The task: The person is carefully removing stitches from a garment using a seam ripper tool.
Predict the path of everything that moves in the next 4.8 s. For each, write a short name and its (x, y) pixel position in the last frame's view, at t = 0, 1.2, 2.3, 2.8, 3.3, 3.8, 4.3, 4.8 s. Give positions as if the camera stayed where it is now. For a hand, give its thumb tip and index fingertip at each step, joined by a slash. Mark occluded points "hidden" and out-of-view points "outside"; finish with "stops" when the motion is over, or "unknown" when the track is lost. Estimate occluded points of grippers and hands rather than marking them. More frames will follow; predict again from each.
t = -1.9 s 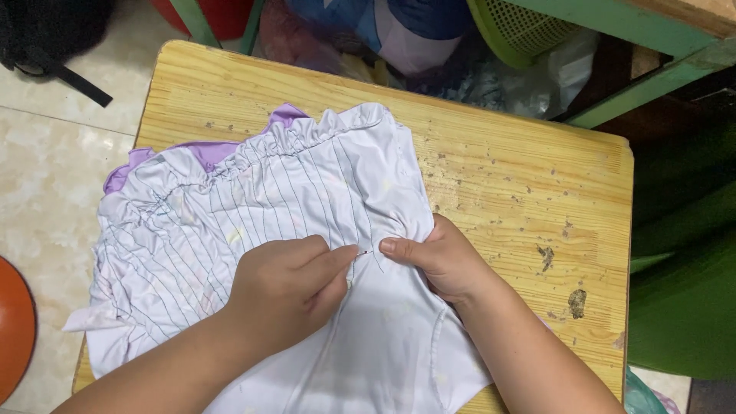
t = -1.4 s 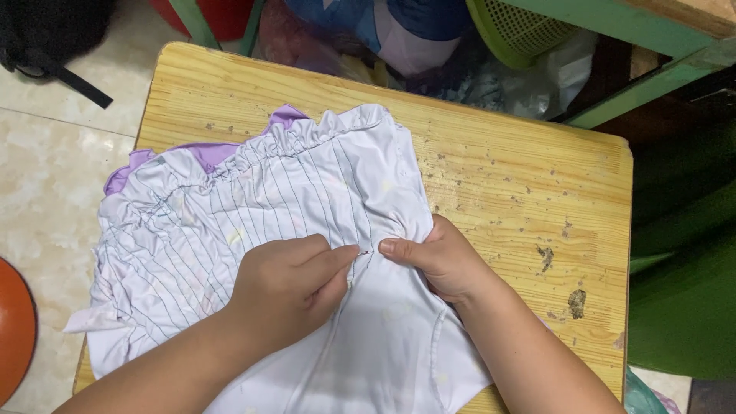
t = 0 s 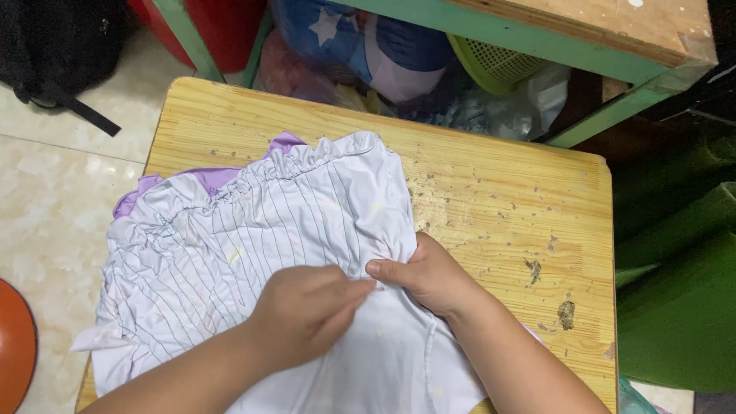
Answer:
small seam ripper: (373, 287) (352, 270) (349, 267) (354, 271) stops
left hand: (350, 294)/(368, 285) (331, 272)/(345, 270) (325, 270)/(342, 268) (334, 275)/(349, 272) (339, 280)/(354, 275) stops
right hand: (369, 269)/(364, 258) (374, 267)/(365, 243) stops

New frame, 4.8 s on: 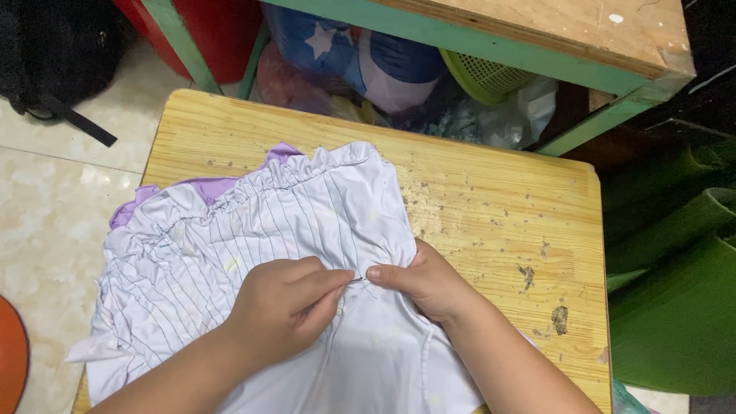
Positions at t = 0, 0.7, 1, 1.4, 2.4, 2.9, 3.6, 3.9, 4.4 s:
white and lilac ruffled garment: (287, 252) (283, 249) (287, 250) (287, 250) (286, 250) (286, 249) (287, 254) (284, 250) (308, 263)
small seam ripper: (354, 279) (346, 276) (347, 274) (347, 273) (346, 271) (345, 270) (353, 280) (348, 270) (315, 222)
left hand: (336, 283)/(350, 279) (325, 279)/(340, 276) (325, 278)/(340, 275) (326, 276)/(340, 274) (324, 274)/(339, 273) (322, 274)/(339, 274) (334, 288)/(348, 279) (329, 278)/(343, 267) (308, 236)/(319, 224)

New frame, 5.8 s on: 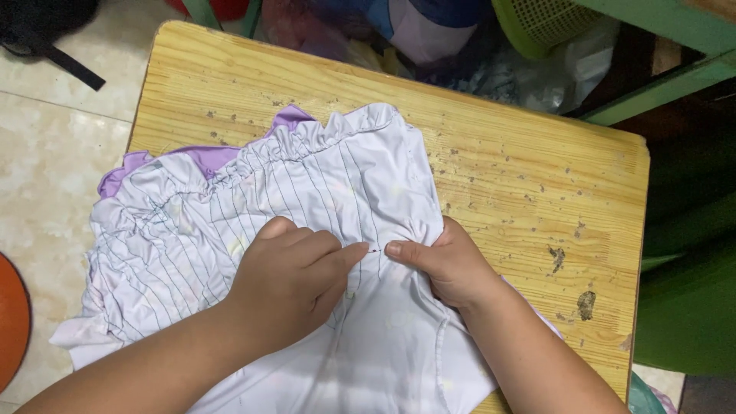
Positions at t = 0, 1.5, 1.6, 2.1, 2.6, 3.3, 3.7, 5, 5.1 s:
small seam ripper: (369, 252) (367, 249) (368, 250) (373, 266) (365, 246) (368, 250) hidden (370, 250) (370, 250)
left hand: (336, 260)/(362, 250) (332, 257)/(360, 251) (334, 256)/(362, 251) (340, 277)/(369, 267) (331, 253)/(360, 246) (336, 258)/(363, 250) (344, 294)/(375, 285) (338, 253)/(363, 250) (337, 255)/(364, 250)

